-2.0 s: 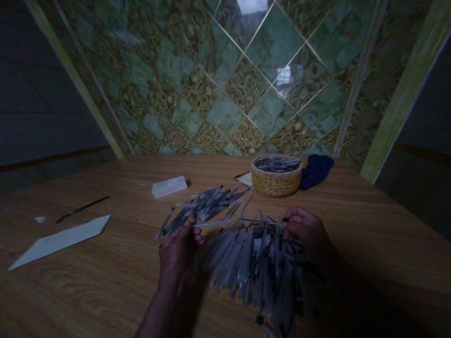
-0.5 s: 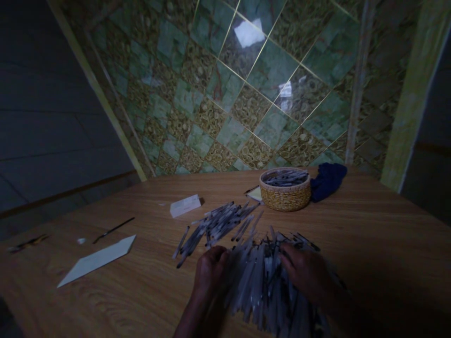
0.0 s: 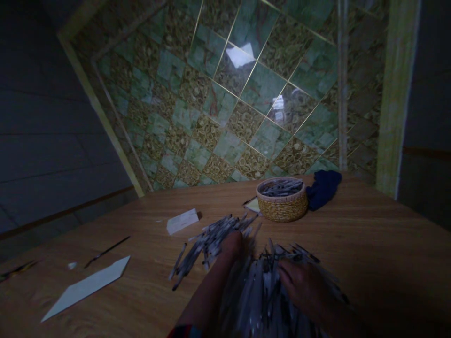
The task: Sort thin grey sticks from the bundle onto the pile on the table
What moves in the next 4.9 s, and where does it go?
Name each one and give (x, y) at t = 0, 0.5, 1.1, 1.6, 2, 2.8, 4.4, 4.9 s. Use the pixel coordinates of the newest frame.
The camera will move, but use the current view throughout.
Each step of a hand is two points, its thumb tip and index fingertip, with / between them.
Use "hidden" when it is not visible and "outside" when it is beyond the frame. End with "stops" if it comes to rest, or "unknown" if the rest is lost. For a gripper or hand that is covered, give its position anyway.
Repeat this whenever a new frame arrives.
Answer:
thin grey stick: hidden hidden (247, 257) (240, 276) (241, 276) (243, 289) (238, 278) (213, 281)
right hand: (284, 269)/(281, 276) (284, 267)/(280, 274) (261, 294)/(262, 306) (255, 312)/(260, 324) (253, 314)/(260, 328) (255, 303)/(262, 323) (248, 291)/(250, 322) unknown

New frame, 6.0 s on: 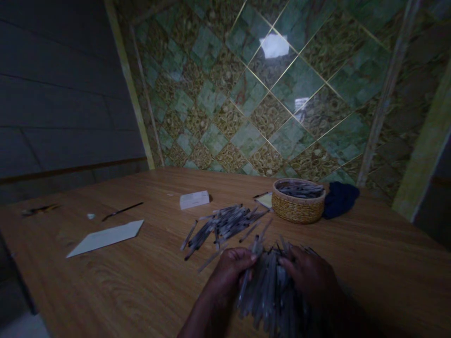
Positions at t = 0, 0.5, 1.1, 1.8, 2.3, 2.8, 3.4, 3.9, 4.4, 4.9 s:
thin grey stick: (249, 268) (277, 300) (280, 301) (281, 303) (282, 304) (282, 307) (281, 305) (281, 308) (281, 313) (251, 301)
left hand: (257, 255)/(253, 270) (286, 309)/(273, 312) (287, 313)/(279, 322) (278, 319)/(272, 322) (279, 319)/(273, 323) (278, 320)/(276, 321) (280, 314)/(281, 327) (283, 314)/(284, 329) (289, 318)/(285, 333) (266, 299)/(255, 309)
right hand: (285, 260)/(288, 265) (292, 273)/(300, 296) (297, 288)/(292, 288) (293, 287)/(302, 304) (292, 291)/(295, 301) (294, 289)/(299, 306) (304, 298)/(300, 293) (303, 301)/(298, 304) (301, 303)/(301, 307) (325, 257)/(327, 260)

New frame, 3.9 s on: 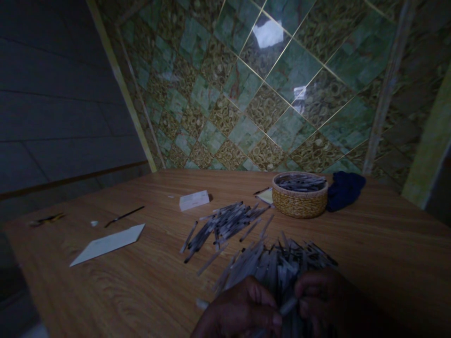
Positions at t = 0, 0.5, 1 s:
thin grey stick: (279, 315) (279, 321) (246, 309)
left hand: (280, 323)/(283, 337) (286, 328)/outside (262, 307)/(252, 317)
right hand: (303, 306)/(298, 309) (302, 308)/(301, 312) (326, 257)/(329, 260)

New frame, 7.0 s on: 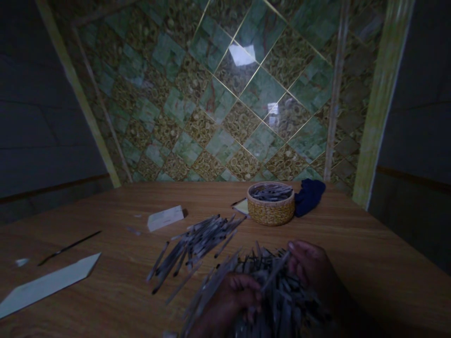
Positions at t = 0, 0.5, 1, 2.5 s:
thin grey stick: (272, 276) (270, 302) (242, 273) (195, 269)
left hand: (262, 297)/(263, 300) outside (244, 271)/(246, 280) (190, 251)/(191, 262)
right hand: (289, 243)/(292, 263) (268, 268)/(275, 290) (258, 292)/(259, 315) unknown

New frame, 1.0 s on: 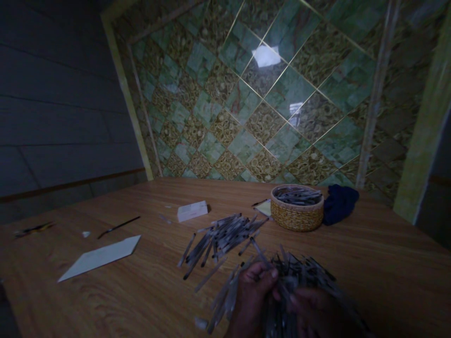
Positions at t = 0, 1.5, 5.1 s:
thin grey stick: (271, 270) (227, 258) (282, 296)
left hand: (276, 269)/(276, 279) (223, 241)/(223, 251) unknown

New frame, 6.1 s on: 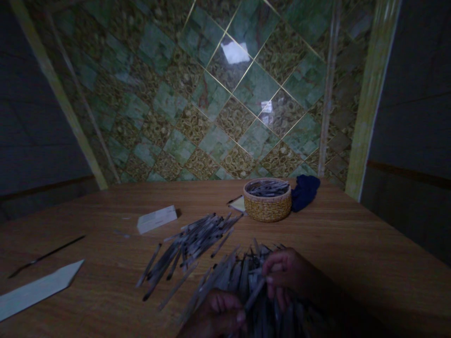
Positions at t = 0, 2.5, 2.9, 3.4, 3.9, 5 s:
thin grey stick: hidden hidden hidden hidden (241, 238) (243, 283)
left hand: (244, 314)/(245, 335) (204, 275)/(203, 281) (203, 269)/(208, 269) (224, 240)/(221, 240) (242, 240)/(239, 246) (243, 273)/(244, 278)
right hand: (266, 281)/(264, 278) (257, 260)/(255, 267) (277, 265)/(276, 274) (279, 262)/(281, 272) (271, 268)/(270, 276) (272, 255)/(274, 272)

